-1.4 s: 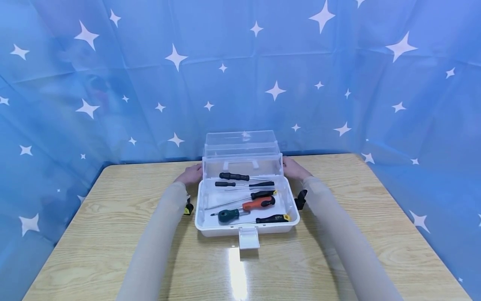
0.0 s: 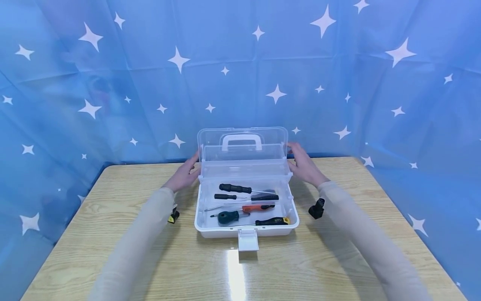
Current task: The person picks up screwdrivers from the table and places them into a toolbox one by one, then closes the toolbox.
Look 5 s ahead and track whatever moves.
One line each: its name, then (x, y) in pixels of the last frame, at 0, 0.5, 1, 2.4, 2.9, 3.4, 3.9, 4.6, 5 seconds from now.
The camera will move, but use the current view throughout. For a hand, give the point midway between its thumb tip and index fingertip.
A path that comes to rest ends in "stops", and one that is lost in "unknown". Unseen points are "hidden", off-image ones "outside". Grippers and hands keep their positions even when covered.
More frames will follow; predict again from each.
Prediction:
left hand: (208, 157) (204, 160) (200, 159) (214, 194) (217, 191) (214, 186) (223, 176) (225, 171) (225, 169)
right hand: (289, 151) (293, 153) (296, 159) (291, 192) (289, 188) (294, 193) (291, 211) (266, 210) (262, 209)

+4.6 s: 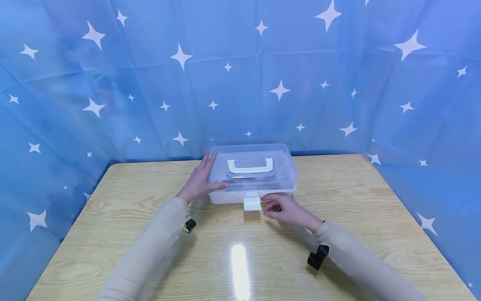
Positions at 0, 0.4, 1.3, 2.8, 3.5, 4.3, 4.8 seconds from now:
right hand: (270, 208) (265, 207) (265, 197) (259, 198) (257, 195) stops

